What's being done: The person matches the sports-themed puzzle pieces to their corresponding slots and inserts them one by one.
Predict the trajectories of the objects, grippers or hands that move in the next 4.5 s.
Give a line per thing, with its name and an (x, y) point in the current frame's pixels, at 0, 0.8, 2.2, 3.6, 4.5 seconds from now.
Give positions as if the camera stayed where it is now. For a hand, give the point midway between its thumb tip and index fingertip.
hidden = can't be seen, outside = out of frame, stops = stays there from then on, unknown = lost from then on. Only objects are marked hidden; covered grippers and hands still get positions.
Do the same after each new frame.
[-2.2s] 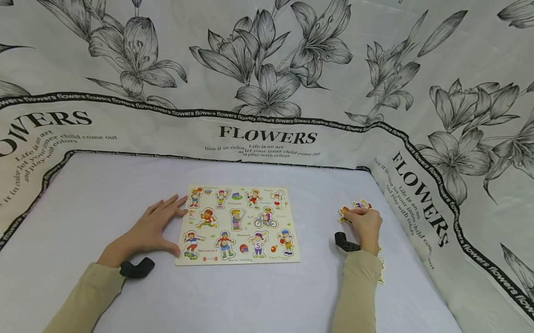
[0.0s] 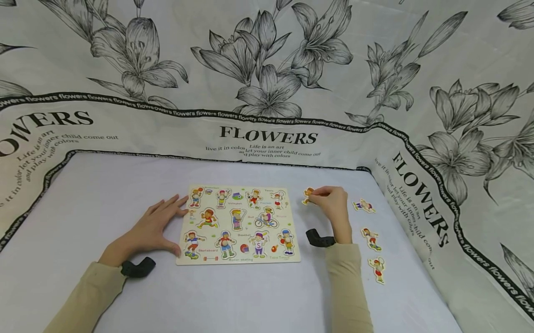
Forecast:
running child puzzle piece: (310, 197) (283, 195) (228, 211) (207, 219) (207, 218)
right hand: (319, 195) (294, 193) (237, 209) (215, 216) (215, 216)

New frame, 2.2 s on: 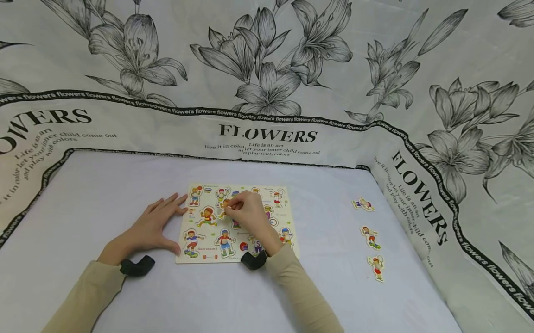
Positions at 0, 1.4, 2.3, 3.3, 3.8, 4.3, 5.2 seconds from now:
running child puzzle piece: (227, 209) (207, 217) stops
right hand: (236, 208) (215, 214) (215, 215) (239, 201) (276, 183) (315, 174) (369, 183)

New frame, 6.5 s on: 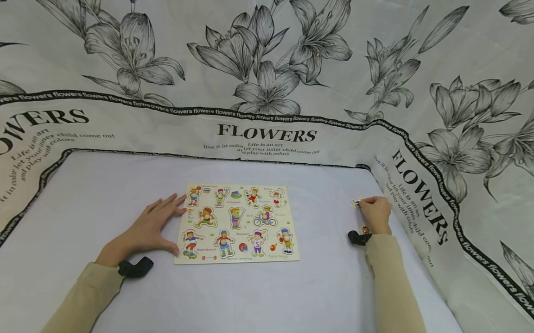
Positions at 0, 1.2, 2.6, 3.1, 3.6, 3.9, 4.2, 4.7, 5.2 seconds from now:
purple-and-white athlete puzzle piece: (360, 203) (355, 191) (318, 186) (299, 194) (281, 207) (272, 216) (268, 221) (262, 236) (258, 242)
right hand: (370, 202) (363, 187) (327, 183) (308, 191) (287, 205) (279, 213) (275, 220) (270, 232) (268, 241)

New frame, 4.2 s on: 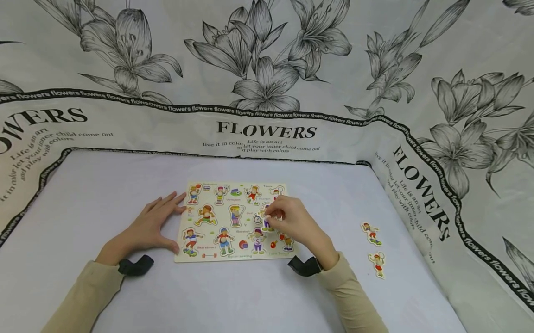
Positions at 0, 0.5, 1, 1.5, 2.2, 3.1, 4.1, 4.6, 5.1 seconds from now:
purple-and-white athlete puzzle piece: (268, 219) (261, 234) (258, 240) stops
right hand: (275, 218) (270, 230) (268, 239) (266, 239) (264, 239) (296, 228) (365, 217) (377, 228) (377, 231)

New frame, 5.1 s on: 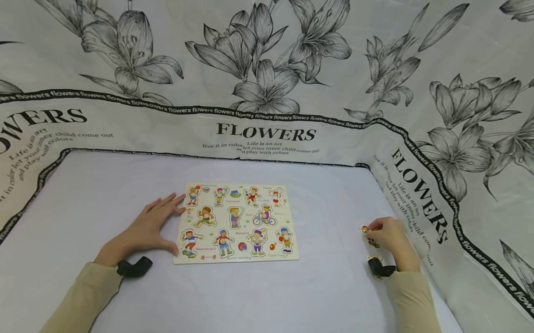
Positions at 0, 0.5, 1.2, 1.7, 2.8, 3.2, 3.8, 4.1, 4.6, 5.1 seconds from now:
skateboarder puzzle piece: (370, 236) (371, 235) (369, 226) (358, 216) (333, 205) (322, 203) (303, 201) (290, 198) (263, 197) (235, 206)
right hand: (376, 233) (376, 232) (373, 221) (362, 212) (339, 201) (330, 199) (311, 197) (297, 194) (271, 193) (243, 200)

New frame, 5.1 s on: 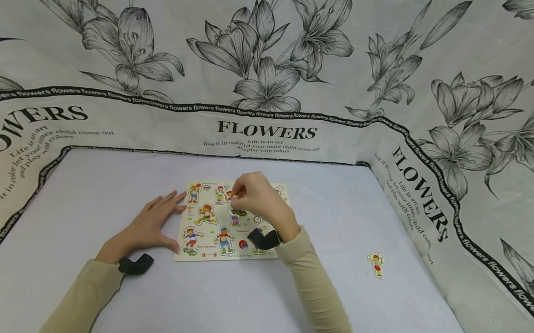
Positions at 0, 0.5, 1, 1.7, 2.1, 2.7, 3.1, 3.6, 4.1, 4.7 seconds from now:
skateboarder puzzle piece: (236, 203) (212, 216) (198, 230) (193, 240) stops
right hand: (244, 198) (222, 212) (208, 226) (204, 235) (203, 238) (203, 237) (202, 236) (200, 234) (202, 226) (253, 214)

